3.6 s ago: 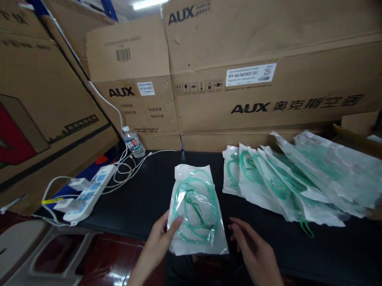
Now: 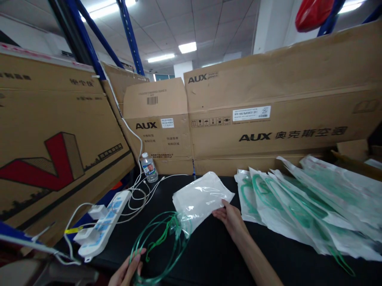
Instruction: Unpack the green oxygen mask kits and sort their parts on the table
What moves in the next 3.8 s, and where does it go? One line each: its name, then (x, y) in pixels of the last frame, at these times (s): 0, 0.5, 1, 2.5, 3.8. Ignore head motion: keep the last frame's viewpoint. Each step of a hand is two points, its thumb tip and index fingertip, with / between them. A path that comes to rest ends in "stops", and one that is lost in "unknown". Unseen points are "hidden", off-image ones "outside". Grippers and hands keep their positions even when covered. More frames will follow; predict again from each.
white and clear plastic pouch: (202, 200) (214, 185) stops
coiled green oxygen tubing: hidden hidden (218, 248) (224, 258) (222, 249)
translucent green oxygen mask: hidden hidden (235, 245) (242, 261) (238, 250)
right hand: (221, 198)/(218, 200) (228, 191)/(225, 191) (235, 190)/(231, 189) (267, 247)/(259, 230) (241, 253)/(234, 251)

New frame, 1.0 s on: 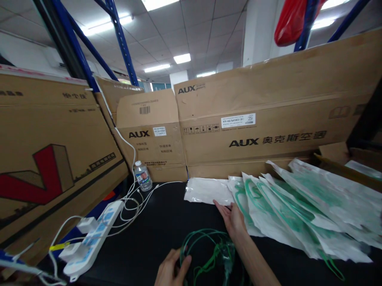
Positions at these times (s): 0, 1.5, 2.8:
coiled green oxygen tubing: (209, 258) (215, 269) (212, 259)
translucent green oxygen mask: (226, 254) (233, 270) (228, 259)
left hand: (189, 256)/(187, 249) (210, 213)/(209, 204) (213, 257)/(222, 253)
right hand: (227, 196)/(224, 195) (257, 255)/(249, 236) (232, 262)/(224, 260)

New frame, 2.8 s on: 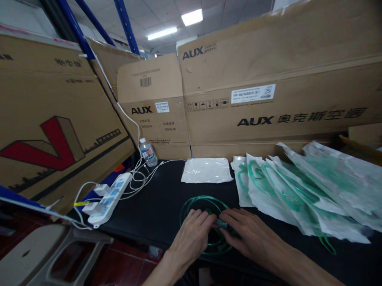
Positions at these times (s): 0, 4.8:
coiled green oxygen tubing: (207, 224) (171, 171)
left hand: (208, 223)/(217, 221) (179, 180)/(180, 174)

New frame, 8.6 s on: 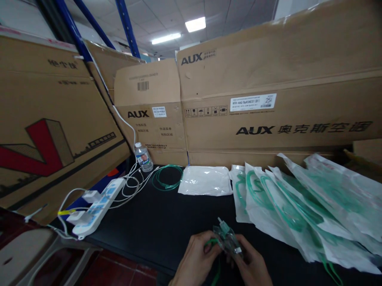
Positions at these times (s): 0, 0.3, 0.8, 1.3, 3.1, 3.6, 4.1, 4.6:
translucent green oxygen mask: (229, 240) (229, 239) hidden hidden (227, 244) (225, 246) (222, 241) (225, 248)
green elastic strap: (215, 262) (217, 249) (151, 239) (140, 219) (142, 214) (140, 211) stops
small metal nose clip: hidden hidden hidden hidden hidden (218, 243) (213, 236) (215, 242)
left hand: (224, 245)/(227, 248) (223, 252)/(228, 250) (153, 227)/(156, 238) (152, 212)/(149, 208) (134, 217)/(134, 218) (215, 237)/(218, 246) (209, 232)/(215, 239) (211, 241)/(217, 244)

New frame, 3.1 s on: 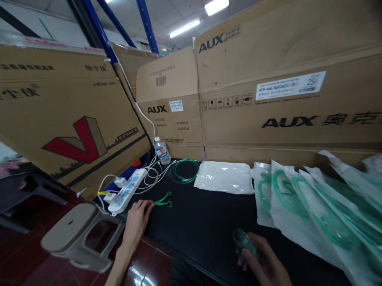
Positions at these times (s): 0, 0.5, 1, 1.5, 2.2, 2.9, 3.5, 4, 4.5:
translucent green oxygen mask: (245, 244) (242, 246) (239, 240) (242, 247) (246, 254) stops
small metal nose clip: hidden (235, 241) (228, 234) (230, 240) (234, 242) (235, 238) (234, 240) (233, 237) (234, 240)
left hand: (153, 204)/(153, 205) (231, 235)/(234, 244) (225, 229)/(231, 237) (227, 238)/(233, 242) (230, 241)/(232, 243) (232, 244)/(230, 233) (232, 243)/(232, 235) (231, 241)/(232, 234) (233, 245)/(232, 243)
right hand: (243, 248)/(238, 237) (237, 253)/(237, 238) (238, 248)/(236, 229) (236, 249)/(232, 231) (238, 249)/(232, 245) (240, 248)/(233, 237) (239, 248)/(230, 238) (238, 247)/(230, 233) (238, 247)/(231, 236)

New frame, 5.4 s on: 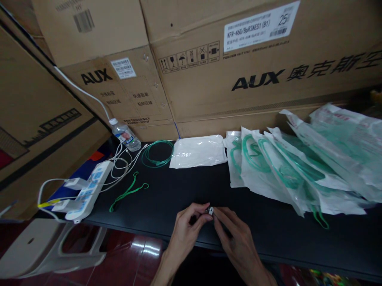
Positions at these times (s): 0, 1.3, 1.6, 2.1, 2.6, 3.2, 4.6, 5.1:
small metal nose clip: (211, 211) (209, 207) (208, 202) (212, 212) (210, 212) (207, 213) (152, 208) (145, 202)
left hand: (210, 216)/(210, 209) (207, 210)/(210, 205) (206, 207)/(211, 199) (214, 222)/(217, 204) (208, 223)/(214, 210) (207, 222)/(211, 205) (155, 211)/(155, 201) (143, 208)/(143, 194)
right hand: (217, 220)/(207, 210) (216, 212)/(209, 205) (216, 210)/(211, 203) (217, 209)/(212, 209) (215, 215)/(209, 215) (212, 222)/(209, 205) (213, 225)/(210, 214) (211, 228)/(206, 213)

